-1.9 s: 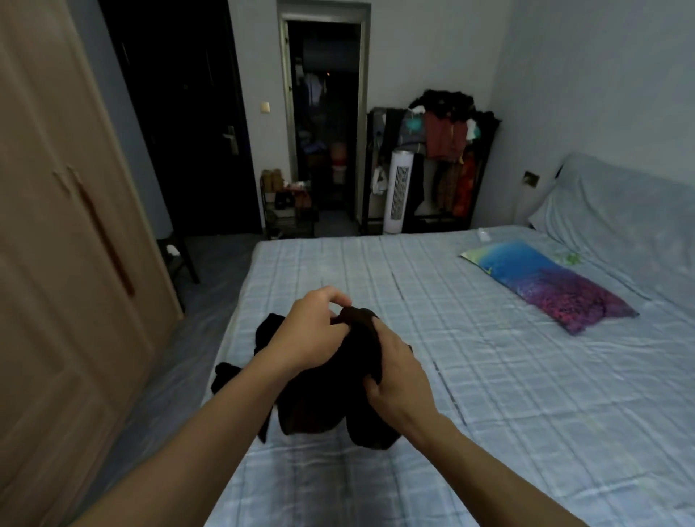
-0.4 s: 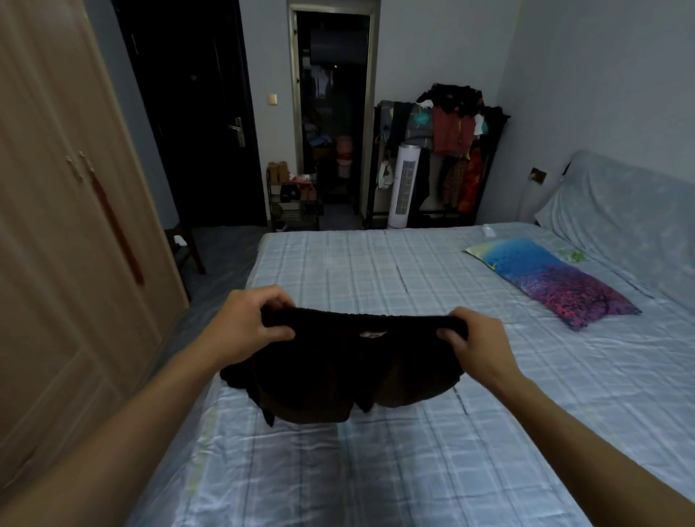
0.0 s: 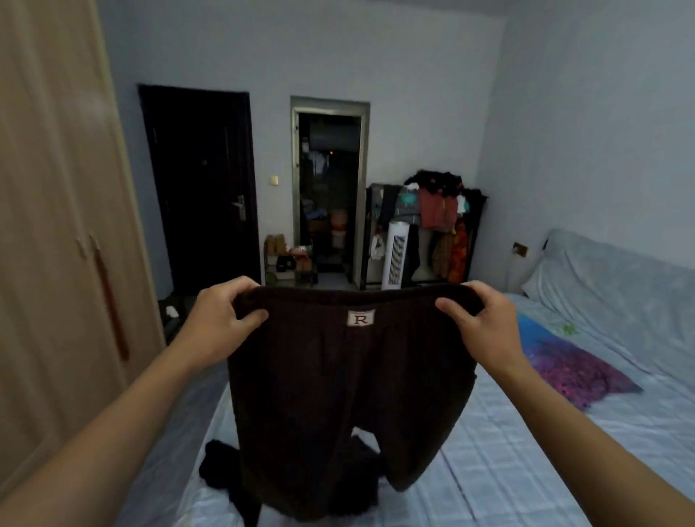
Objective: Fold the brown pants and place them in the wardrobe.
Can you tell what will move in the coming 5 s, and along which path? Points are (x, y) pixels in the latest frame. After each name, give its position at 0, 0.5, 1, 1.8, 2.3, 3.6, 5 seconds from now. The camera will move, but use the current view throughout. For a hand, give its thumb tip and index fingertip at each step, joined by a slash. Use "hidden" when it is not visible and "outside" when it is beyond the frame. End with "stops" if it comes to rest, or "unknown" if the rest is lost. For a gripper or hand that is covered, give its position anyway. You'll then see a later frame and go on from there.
brown pants: (350, 391) (376, 247) (372, 358) (396, 398) (393, 430) outside (490, 214)
left hand: (266, 314)/(270, 302) (275, 128)/(269, 105) (317, 294)/(311, 286) (388, 330)/(388, 304) (362, 385)/(341, 330) outside (470, 161)/(466, 138)
right hand: (437, 301)/(446, 298) (474, 113)/(480, 117) (418, 287)/(420, 289) (376, 313)/(382, 310) (412, 349)/(403, 333) outside (525, 171)/(535, 142)

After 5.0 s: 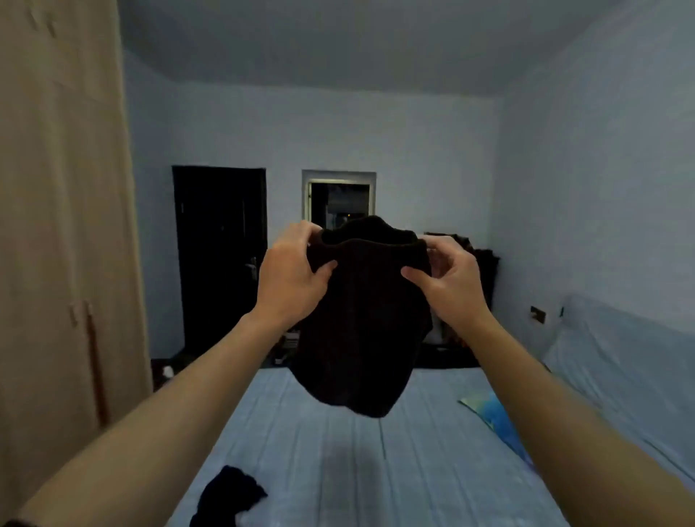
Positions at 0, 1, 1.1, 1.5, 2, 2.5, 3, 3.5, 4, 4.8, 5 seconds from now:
brown pants: (361, 321) outside outside outside outside outside outside outside outside outside outside
left hand: (336, 263)/(325, 242) outside outside outside outside outside (329, 519)/(325, 503) outside/(320, 517) outside outside outside
right hand: (401, 272)/(407, 243) outside outside outside outside outside (372, 520)/(378, 507) outside/(373, 522) outside outside outside

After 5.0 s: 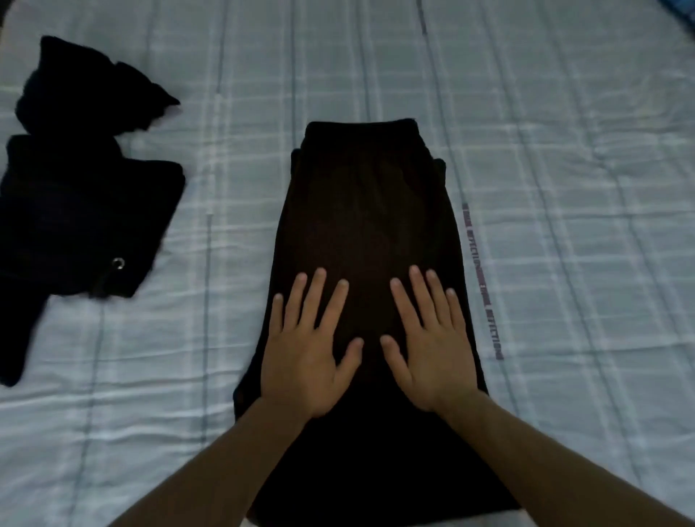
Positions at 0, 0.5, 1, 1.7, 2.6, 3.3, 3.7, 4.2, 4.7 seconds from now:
brown pants: (369, 326) (372, 351) (367, 341) (384, 220) (364, 188) (374, 180) (373, 183) (368, 191) hidden
left hand: (357, 339)/(340, 287) outside/(357, 438) outside/(331, 474) (311, 167)/(308, 133) (369, 152)/(351, 122) (367, 193)/(316, 133) (366, 201)/(316, 128) (358, 254)/(209, 31) unknown
right hand: (385, 335)/(398, 283) (391, 520)/(406, 421) (456, 520)/(434, 442) (463, 155)/(454, 147) (378, 164)/(386, 123) (389, 208)/(414, 131) (388, 207)/(412, 133) (413, 282)/(456, 46) unknown

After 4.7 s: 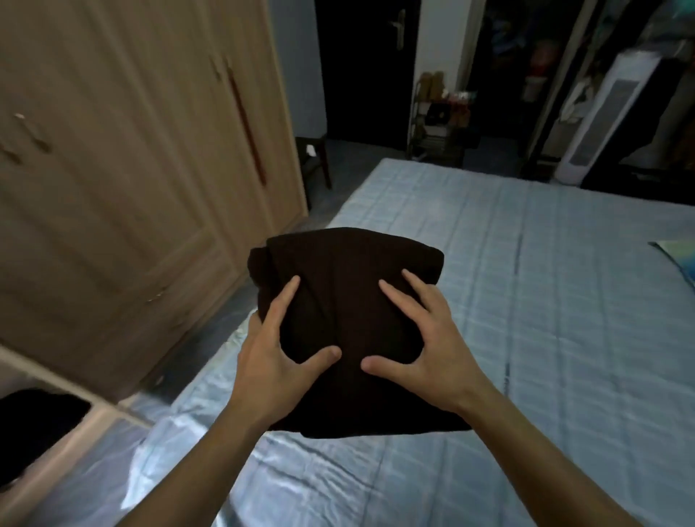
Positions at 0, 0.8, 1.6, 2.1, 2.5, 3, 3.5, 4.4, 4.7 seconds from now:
brown pants: (350, 331) outside outside outside outside outside outside outside outside
left hand: (341, 354)/(297, 276) outside outside outside outside outside outside outside outside
right hand: (360, 365)/(381, 278) outside outside outside outside outside outside outside outside

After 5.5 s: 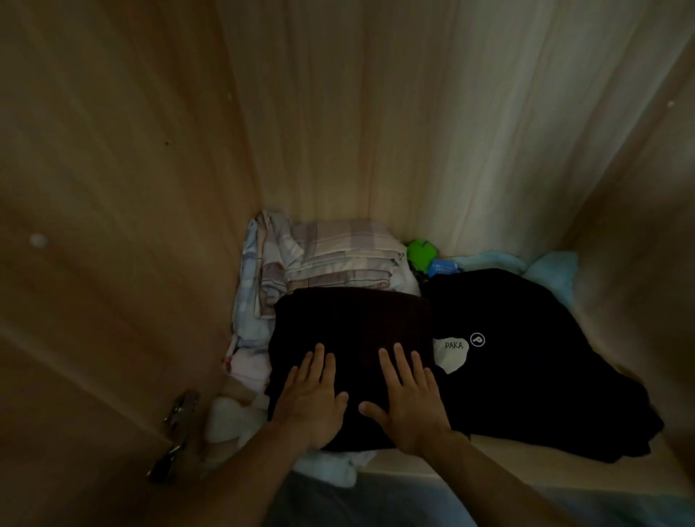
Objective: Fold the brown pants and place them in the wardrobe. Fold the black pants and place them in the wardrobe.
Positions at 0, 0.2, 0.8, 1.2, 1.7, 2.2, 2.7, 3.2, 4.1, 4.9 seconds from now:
brown pants: (353, 364) (355, 360) (350, 318) (350, 318) (350, 318) (350, 318) hidden hidden hidden hidden
right hand: (359, 402)/(383, 349) (379, 385)/(401, 322) unknown

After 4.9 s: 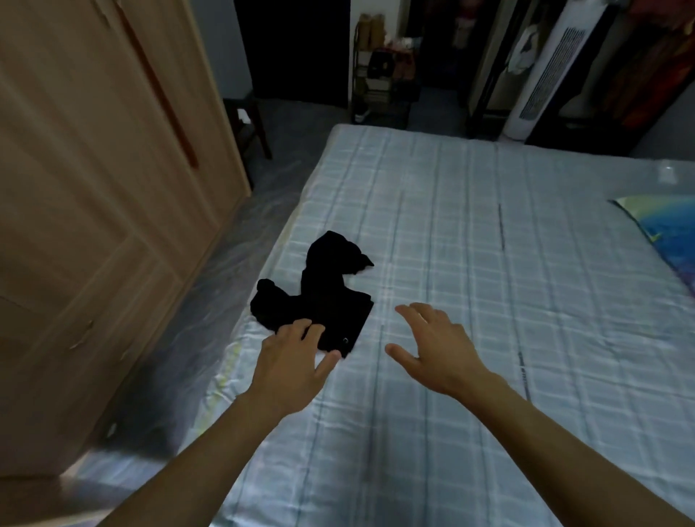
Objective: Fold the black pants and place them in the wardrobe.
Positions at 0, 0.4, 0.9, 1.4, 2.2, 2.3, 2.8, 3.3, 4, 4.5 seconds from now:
black pants: (323, 299) (323, 299) (318, 312) (329, 293) (408, 389) (416, 424) outside outside outside hidden
left hand: (335, 349)/(322, 327) (348, 330)/(338, 320) (344, 355)/(343, 335) (344, 311)/(348, 298) (428, 352)/(460, 329) (438, 402)/(479, 395) unknown
right hand: (387, 343)/(399, 303) (361, 326)/(365, 305) (363, 332)/(352, 313) (367, 309)/(366, 305) (520, 395)/(534, 401) (554, 468)/(553, 473) unknown

